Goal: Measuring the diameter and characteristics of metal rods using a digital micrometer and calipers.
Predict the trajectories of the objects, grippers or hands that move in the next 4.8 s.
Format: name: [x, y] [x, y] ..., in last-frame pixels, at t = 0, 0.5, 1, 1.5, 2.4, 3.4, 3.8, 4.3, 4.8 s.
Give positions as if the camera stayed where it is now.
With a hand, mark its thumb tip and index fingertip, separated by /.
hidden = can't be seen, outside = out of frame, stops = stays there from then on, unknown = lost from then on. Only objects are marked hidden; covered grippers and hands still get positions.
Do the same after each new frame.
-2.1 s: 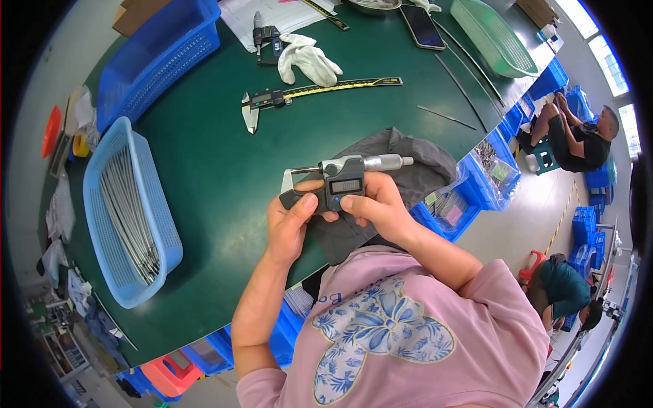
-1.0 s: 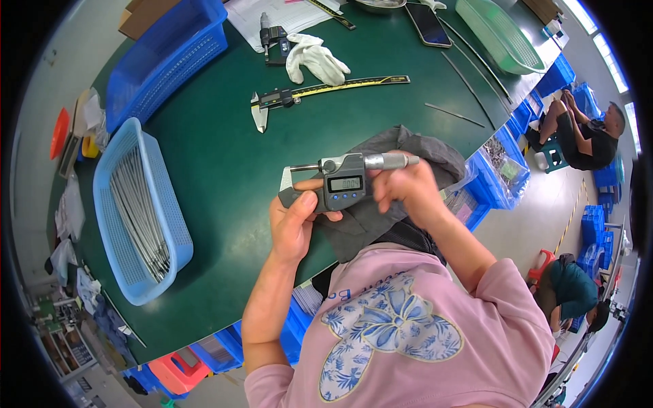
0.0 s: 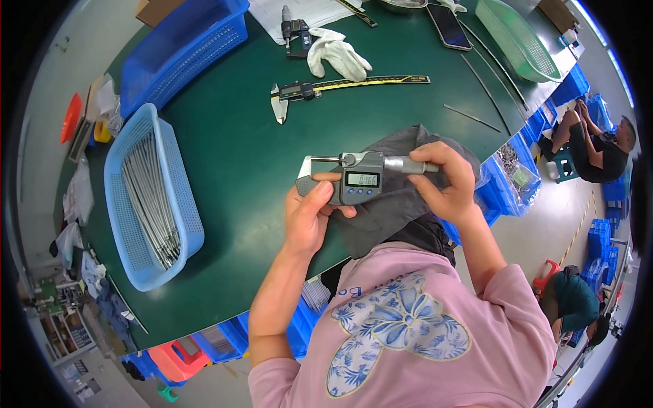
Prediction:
right hand: [414, 172]/[417, 152] [375, 196]/[368, 179] [366, 192]/[358, 170] [415, 171]/[419, 155] [364, 195]/[352, 175] [384, 200]/[370, 183] [367, 198]/[353, 177] [409, 178]/[412, 165] [415, 152]/[402, 165]

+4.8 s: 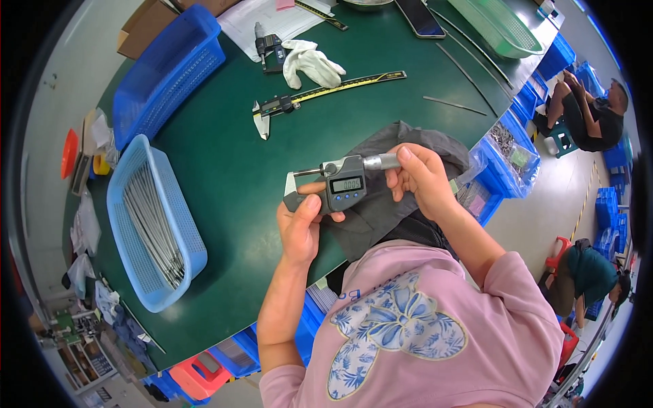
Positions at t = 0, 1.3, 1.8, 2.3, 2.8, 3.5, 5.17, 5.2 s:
grey digital micrometer: [345, 175] [349, 177] [349, 179] [351, 178] [349, 180] [352, 181] [400, 128] [405, 122]
left hand: [312, 198]/[329, 184] [315, 198]/[332, 186] [315, 200]/[334, 188] [319, 200]/[335, 188] [314, 199]/[333, 188] [320, 200]/[334, 187] [375, 155]/[397, 157] [378, 150]/[399, 152]
right hand: [397, 149]/[387, 164] [395, 168]/[394, 156] [394, 168]/[392, 168] [353, 201]/[343, 186] [401, 172]/[399, 159] [353, 210]/[344, 191] [413, 120]/[391, 100] [416, 115]/[396, 94]

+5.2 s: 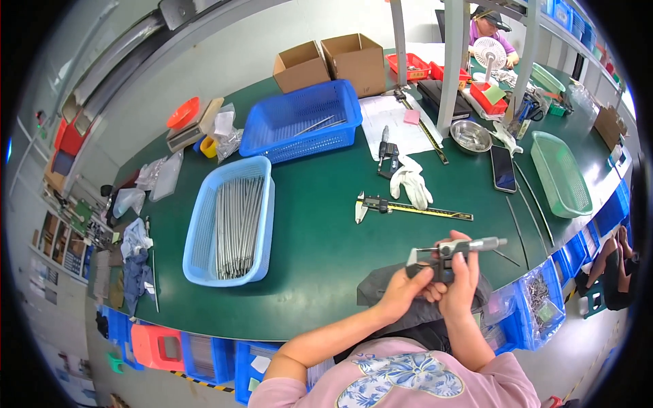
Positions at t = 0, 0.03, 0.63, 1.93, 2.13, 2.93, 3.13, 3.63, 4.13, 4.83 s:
grey digital micrometer: [450, 256] [454, 253] [523, 290] [501, 277] [500, 298] [457, 275] [457, 277] [447, 275] [448, 283] [448, 283]
steel rod with stepped tip: [314, 125] [314, 125] [308, 128] [365, 230] [378, 241] [379, 249] [381, 248] [385, 252] stops
left hand: [425, 268]/[439, 275] [429, 265]/[442, 273] [285, 127]/[283, 129] [344, 228]/[347, 221] [358, 240]/[362, 234] [361, 246]/[368, 244] [360, 244]/[366, 244] [360, 242]/[367, 247] [368, 243]/[374, 251] [375, 246]/[376, 252]
right hand: [460, 253]/[453, 234] [463, 250]/[457, 231] [546, 282]/[530, 265] [519, 282]/[500, 255] [518, 294]/[501, 275] [488, 242]/[446, 262] [492, 245]/[448, 266] [489, 248]/[442, 255] [481, 250]/[437, 269] [481, 248]/[436, 269]

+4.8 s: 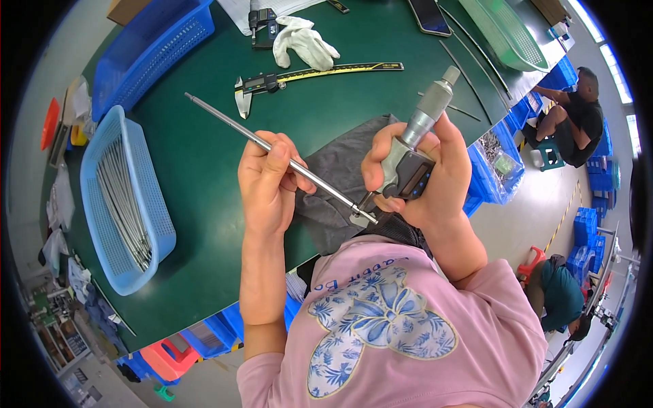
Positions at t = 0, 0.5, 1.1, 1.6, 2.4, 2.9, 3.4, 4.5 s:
grey digital micrometer: [407, 166] [410, 165] [408, 167] [404, 166] [395, 170] stops
right hand: [441, 105]/[382, 150] [451, 106]/[382, 145] [453, 111]/[378, 151] [444, 109]/[373, 149] [433, 114]/[368, 152] [437, 114]/[363, 148] [434, 113]/[365, 149] [431, 116]/[363, 148]

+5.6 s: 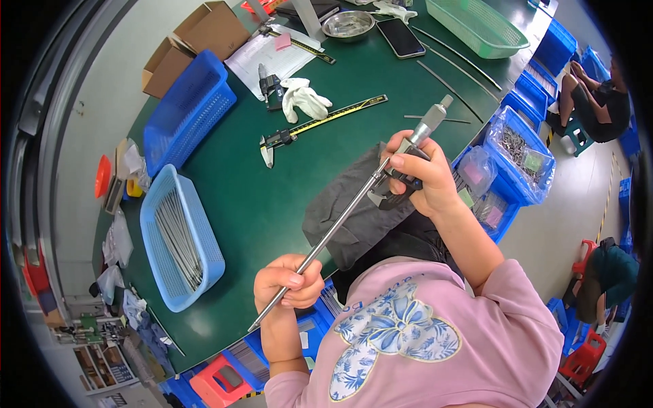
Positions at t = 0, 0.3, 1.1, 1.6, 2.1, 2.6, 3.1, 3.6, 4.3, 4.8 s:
grey digital micrometer: [410, 156] [416, 164] [420, 198] [409, 203] [406, 205] [403, 205] [397, 209] [399, 211] [419, 181] [459, 153]
steel rod with stepped tip: [321, 245] [313, 251] [307, 240] [308, 237] [309, 238] [309, 236] [309, 238] [308, 242] [281, 214] [190, 102]
left hand: [294, 276]/[294, 286] [278, 256]/[319, 247] [308, 239]/[326, 237] [313, 236]/[329, 237] [314, 238]/[331, 239] [315, 236]/[329, 237] [309, 237]/[324, 240] [308, 240]/[323, 242] [282, 208]/[300, 210] [186, 103]/[186, 100]
right hand: [397, 157]/[393, 146] [399, 169]/[399, 154] [444, 133]/[392, 185] [421, 141]/[379, 196] [420, 140]/[375, 198] [415, 143]/[374, 200] [411, 145]/[365, 206] [410, 152]/[371, 206] [440, 133]/[394, 170] [474, 122]/[446, 134]

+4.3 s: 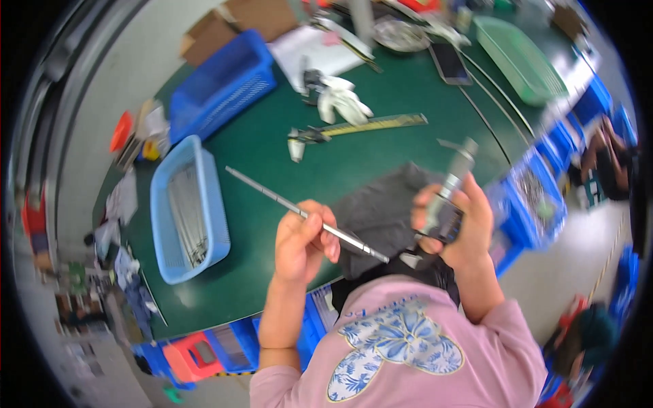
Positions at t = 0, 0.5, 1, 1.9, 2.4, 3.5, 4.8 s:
grey digital micrometer: [444, 212] [483, 191] [454, 145] [406, 88] [397, 79] stops
steel rod with stepped tip: [306, 215] [229, 77] [252, 84] [233, 98] [232, 91] [232, 92] hidden
left hand: [309, 210]/[326, 215] [225, 77]/[226, 75] [251, 76]/[258, 78] [248, 115]/[249, 114] [246, 118]/[247, 117] [243, 118]/[246, 115] [182, 185]/[178, 186]
right hand: [474, 171]/[423, 197] [505, 166]/[476, 170] [504, 146]/[479, 149] [391, 80]/[403, 85] [389, 81]/[405, 77] [360, 98]/[369, 99] [361, 91]/[371, 91]

